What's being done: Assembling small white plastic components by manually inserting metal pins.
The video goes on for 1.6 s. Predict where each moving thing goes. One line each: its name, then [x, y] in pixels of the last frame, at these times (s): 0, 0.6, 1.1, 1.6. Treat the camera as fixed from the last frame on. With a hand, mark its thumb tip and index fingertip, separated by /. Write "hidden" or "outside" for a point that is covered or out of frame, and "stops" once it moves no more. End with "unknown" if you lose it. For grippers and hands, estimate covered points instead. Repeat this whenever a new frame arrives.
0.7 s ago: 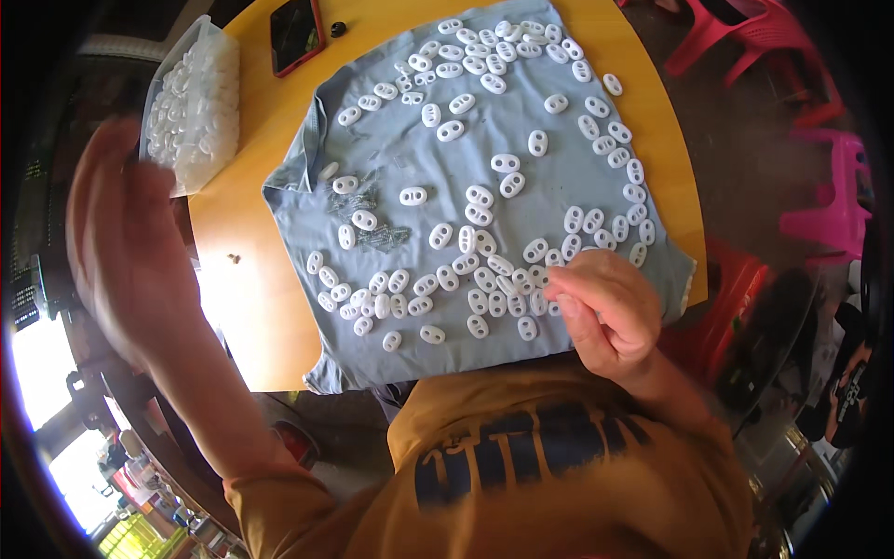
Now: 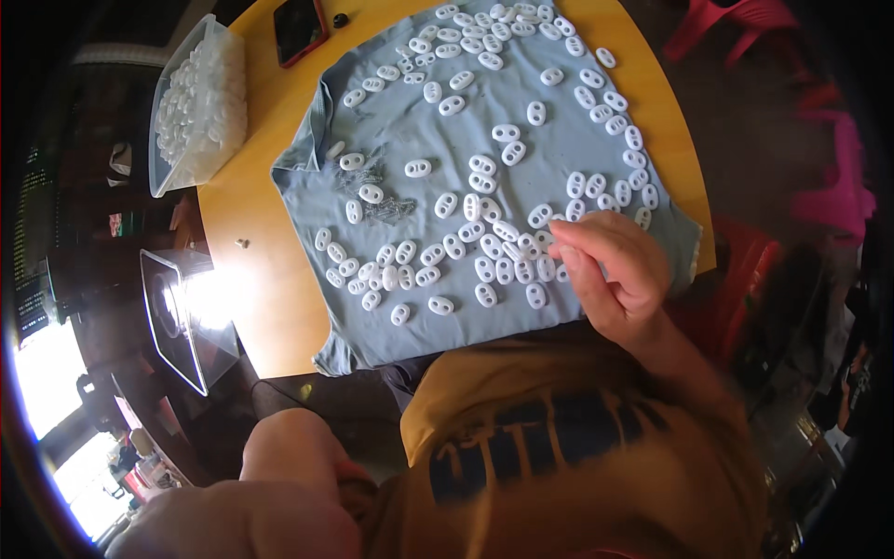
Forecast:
left hand: [172, 283]/[162, 283] [204, 538]/[210, 543] outside outside
right hand: [568, 245]/[559, 223] [567, 231]/[558, 214] [571, 241]/[561, 227] [497, 409]/[476, 376]

